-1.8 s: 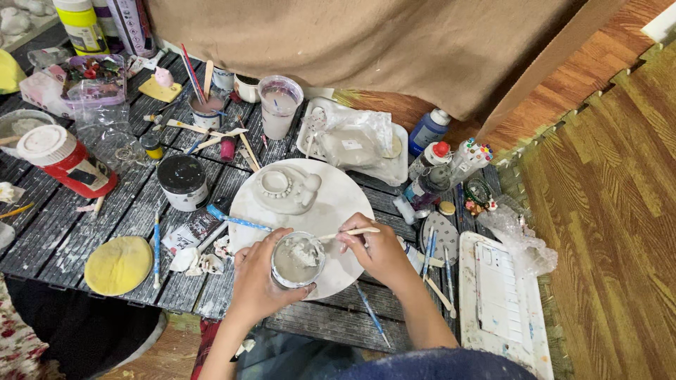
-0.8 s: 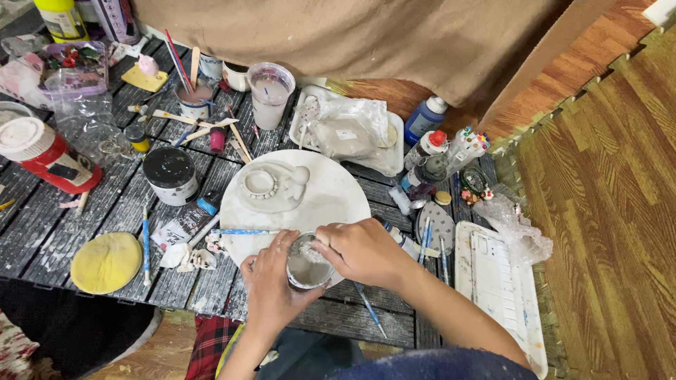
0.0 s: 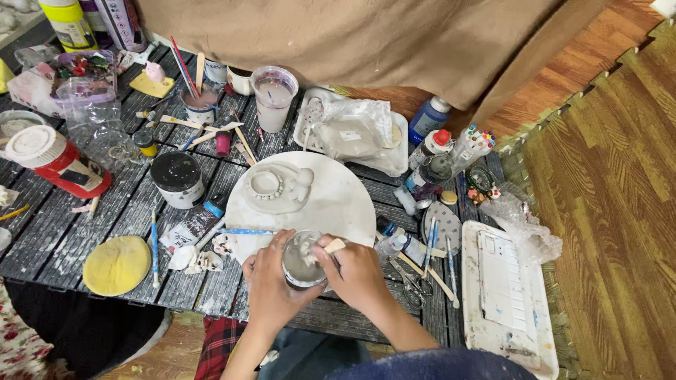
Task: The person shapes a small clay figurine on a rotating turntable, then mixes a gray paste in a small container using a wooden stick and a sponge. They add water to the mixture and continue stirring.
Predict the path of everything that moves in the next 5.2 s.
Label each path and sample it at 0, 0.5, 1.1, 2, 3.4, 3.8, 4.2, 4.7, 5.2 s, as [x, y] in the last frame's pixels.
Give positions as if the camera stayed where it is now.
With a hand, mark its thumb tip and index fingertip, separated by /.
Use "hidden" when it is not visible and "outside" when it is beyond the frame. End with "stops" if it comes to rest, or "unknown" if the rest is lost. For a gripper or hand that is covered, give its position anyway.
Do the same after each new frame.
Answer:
flat wooden stirring stick: [327, 249] [322, 244] [339, 247] [339, 256] [340, 273] [346, 284] [371, 282] [345, 261] [376, 269]
right hand: [318, 250]/[318, 249] [314, 238]/[313, 237] [334, 241]/[331, 247] [332, 249]/[331, 252] [335, 271]/[327, 270] [338, 281]/[334, 282] [368, 281]/[358, 282] [351, 258]/[339, 256] [377, 266]/[367, 262]

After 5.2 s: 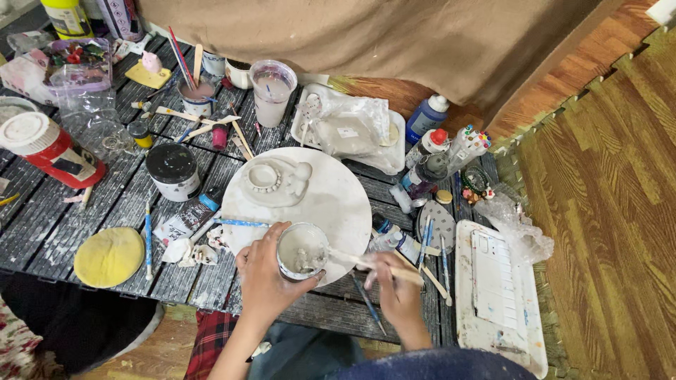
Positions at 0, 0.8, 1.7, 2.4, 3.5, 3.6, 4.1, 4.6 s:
flat wooden stirring stick: [375, 267] [334, 246] [356, 236] [354, 258] [338, 233] [323, 228] [324, 231] [329, 239]
right hand: [376, 264]/[366, 259] [332, 236]/[330, 244] [353, 230]/[340, 235] [345, 254]/[339, 259] [332, 235]/[327, 229] [317, 234]/[311, 229] [315, 233]/[316, 231] [324, 230]/[322, 240]

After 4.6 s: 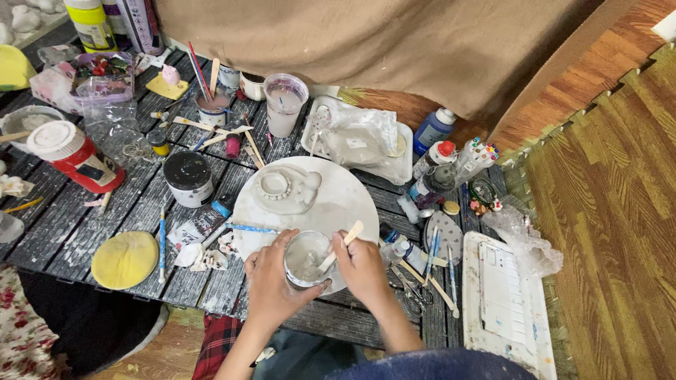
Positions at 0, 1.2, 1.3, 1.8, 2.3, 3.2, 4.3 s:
small container of gray paste: [308, 260] [312, 259] [312, 259] [311, 259] [310, 259] [314, 265] [251, 274]
flat wooden stirring stick: [340, 246] [357, 254] [346, 257] [342, 262] [335, 271] [345, 253] [338, 241]
left hand: [323, 290]/[294, 232] [327, 287]/[294, 232] [326, 288]/[294, 232] [326, 287]/[294, 231] [320, 285]/[292, 230] [323, 292]/[266, 218] [192, 273]/[177, 257]
right hand: [335, 237]/[333, 247] [354, 247]/[344, 247] [345, 249]/[338, 250] [340, 257]/[332, 259] [327, 265]/[326, 269] [344, 249]/[338, 245] [221, 291]/[218, 261]

